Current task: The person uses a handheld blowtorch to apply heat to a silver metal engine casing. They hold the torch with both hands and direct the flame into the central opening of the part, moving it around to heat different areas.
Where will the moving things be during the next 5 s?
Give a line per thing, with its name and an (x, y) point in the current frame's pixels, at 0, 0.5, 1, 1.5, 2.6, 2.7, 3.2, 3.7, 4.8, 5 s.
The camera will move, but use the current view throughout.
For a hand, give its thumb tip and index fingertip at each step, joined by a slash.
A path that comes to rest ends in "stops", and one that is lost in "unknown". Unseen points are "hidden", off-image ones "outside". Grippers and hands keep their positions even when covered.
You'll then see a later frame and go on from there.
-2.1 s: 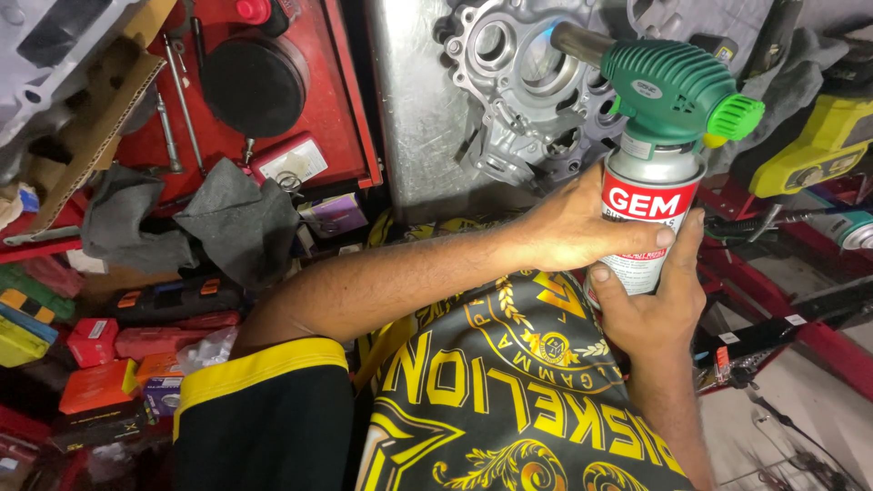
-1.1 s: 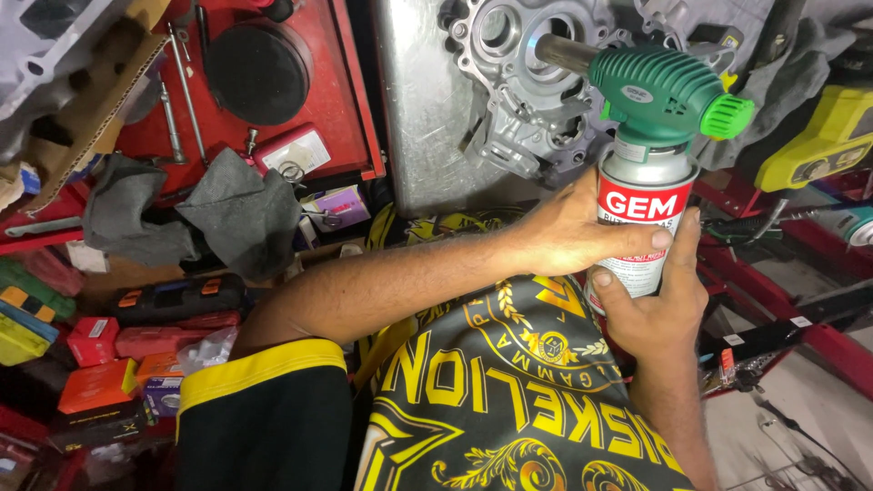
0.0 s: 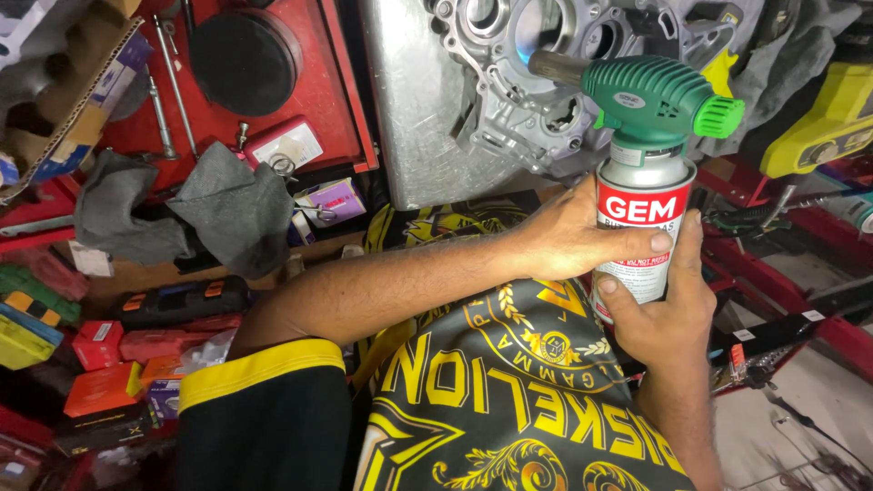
green blowtorch on GEM butane can: (645, 173) (652, 182) (661, 186) (668, 178) (677, 141) (678, 139) (670, 132) (667, 128) (646, 147) (646, 150)
left hand: (679, 246)/(668, 206) (669, 254)/(674, 232) (675, 258)/(682, 237) (682, 250)/(692, 228) (693, 210)/(701, 187) (693, 209)/(699, 185) (686, 201)/(693, 179) (683, 200)/(689, 172) (659, 221)/(667, 188) (659, 225)/(664, 196)
right hand: (611, 279)/(696, 224) (613, 286)/(705, 230) (615, 287)/(710, 238) (619, 280)/(715, 230) (623, 253)/(725, 200) (624, 252)/(725, 198) (621, 246)/(723, 188) (618, 244)/(717, 185) (608, 258)/(701, 196) (609, 262)/(699, 200)

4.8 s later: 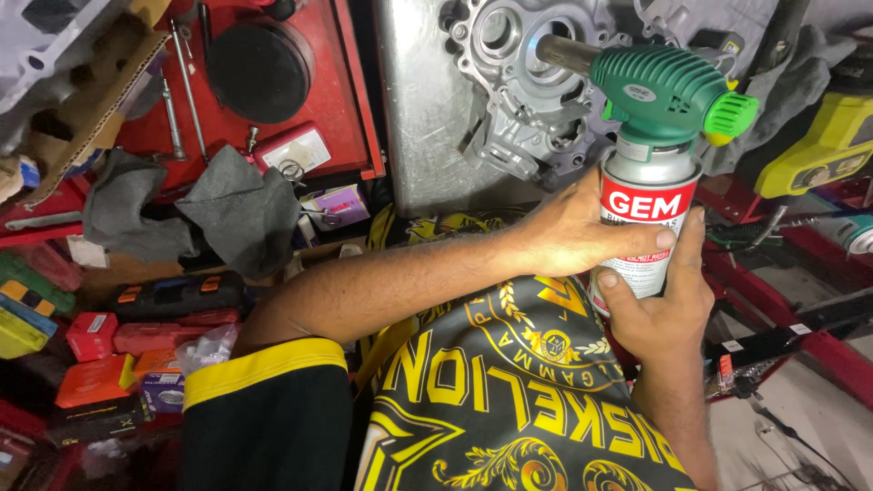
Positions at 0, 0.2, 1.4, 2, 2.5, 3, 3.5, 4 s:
green blowtorch on GEM butane can: (652, 169) (652, 172) (650, 198) (657, 206) (664, 206) (671, 198) (678, 183) (681, 167)
left hand: (664, 240)/(671, 209) (664, 244)/(668, 217) (665, 270)/(674, 241) (672, 276)/(678, 251) (680, 276)/(683, 256) (685, 266)/(694, 247) (689, 252)/(696, 231) (693, 236)/(698, 215)
right hand: (612, 272)/(702, 217) (612, 275)/(700, 220) (613, 294)/(700, 243) (617, 299)/(703, 252) (621, 297)/(711, 255) (625, 291)/(716, 250) (627, 279)/(723, 238) (628, 269)/(727, 223)

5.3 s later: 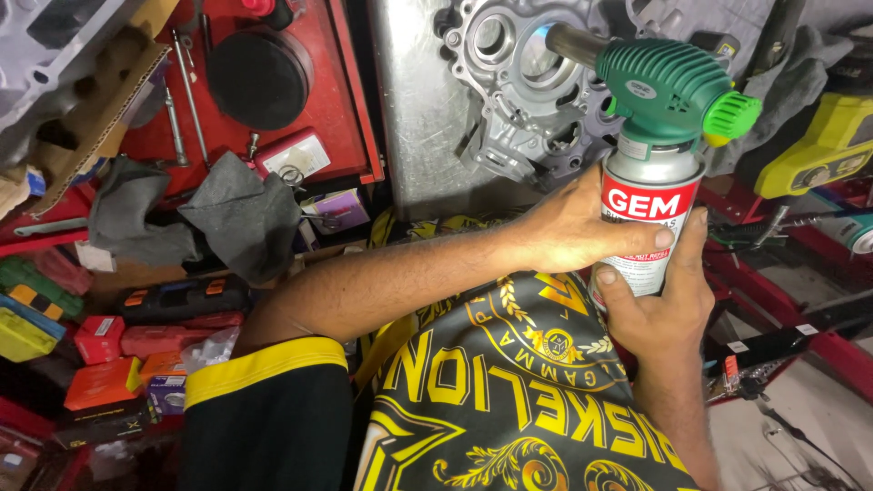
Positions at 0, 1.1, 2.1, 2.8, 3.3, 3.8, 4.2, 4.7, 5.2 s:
green blowtorch on GEM butane can: (653, 168) (630, 205) (711, 290) (543, 273) (441, 291) (432, 286) (431, 283) (430, 289) (433, 295)
yellow infrared thermometer gun: (716, 92) (716, 92) (716, 92) (705, 87) (735, 97) (579, 88) (573, 83) stops
left hand: (665, 239)/(670, 219) (652, 278)/(659, 238) (690, 289)/(689, 252) (548, 317)/(526, 243) (456, 342)/(445, 282) (441, 341)/(439, 271) (440, 342)/(435, 265) (443, 348)/(436, 267) (444, 354)/(439, 276)
right hand: (610, 269)/(702, 220) (596, 301)/(680, 251) (780, 303)/(796, 272) (698, 145)/(760, 88) (700, 154)/(729, 107) (617, 129)/(626, 102) (610, 127)/(620, 100) stops

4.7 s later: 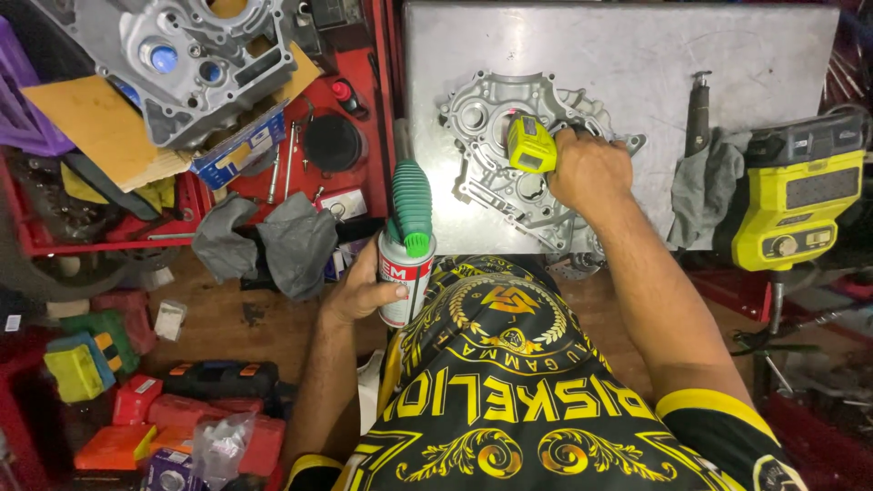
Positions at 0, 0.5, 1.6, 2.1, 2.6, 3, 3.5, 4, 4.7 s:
green blowtorch on GEM butane can: (408, 241) (408, 244) (411, 246) (425, 248) (539, 228) (627, 252) (628, 244) (593, 214) (586, 186)
yellow infrared thermometer gun: (533, 145) (532, 143) (533, 144) (643, 129) (660, 172) stops
left hand: (412, 293)/(415, 229) (411, 295)/(416, 234) (413, 299)/(418, 238) (432, 298)/(434, 233) (544, 280)/(523, 204) (629, 303)/(598, 228) (634, 297)/(596, 227) (621, 249)/(569, 174) (590, 222)/(572, 158)
right hand: (560, 167)/(566, 150) (561, 165)/(566, 150) (561, 167)/(566, 150) (642, 173)/(672, 129) (659, 205)/(699, 174) (685, 258)/(693, 264) (674, 245)/(694, 220) (568, 283)/(609, 210) (551, 265)/(619, 214)

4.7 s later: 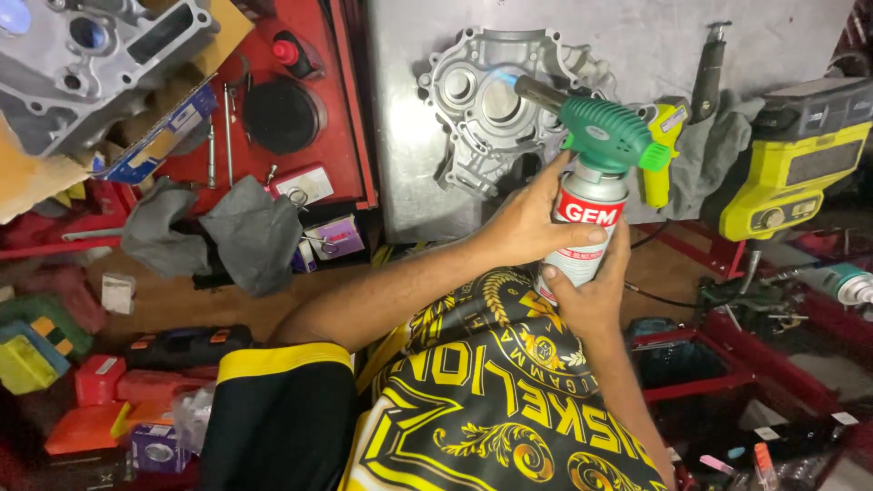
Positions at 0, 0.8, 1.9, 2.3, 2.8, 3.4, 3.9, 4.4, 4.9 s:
green blowtorch on GEM butane can: (595, 187) (580, 181) (586, 188) (577, 187) stops
left hand: (604, 242)/(579, 150) (581, 228)/(576, 168) (584, 221)/(577, 174) (576, 215)/(570, 174) (573, 208)/(568, 180) (572, 200)/(571, 186) (563, 194)/(567, 189) (564, 190)/(567, 189) (562, 181)/(567, 183)
right hand: (550, 268)/(627, 215) (610, 196)/(695, 140) (541, 265)/(621, 217) (541, 265)/(617, 214) (548, 271)/(621, 208) (558, 280)/(627, 210) (557, 286)/(630, 218) (553, 281)/(633, 218) (548, 274)/(627, 216)

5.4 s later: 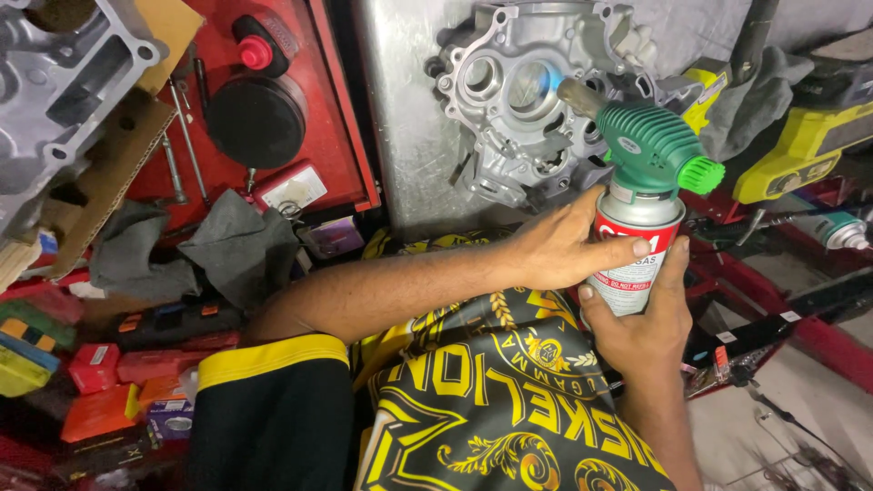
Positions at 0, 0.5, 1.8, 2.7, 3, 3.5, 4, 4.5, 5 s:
green blowtorch on GEM butane can: (641, 213) (635, 208) (631, 198) (637, 203) (637, 203) (639, 206) (641, 211) (644, 214) (646, 217)
left hand: (642, 245)/(622, 213) (633, 242)/(614, 206) (623, 248)/(600, 195) (634, 254)/(609, 203) (633, 253)/(612, 207) (627, 254)/(618, 210) (631, 258)/(619, 215) (634, 259)/(618, 224) (636, 262)/(619, 226)
right hand: (589, 288)/(684, 244) (579, 277)/(673, 240) (582, 278)/(670, 225) (599, 293)/(678, 222) (603, 298)/(677, 225) (609, 302)/(688, 229) (612, 308)/(694, 238) (609, 310)/(699, 244) (606, 309)/(700, 249)

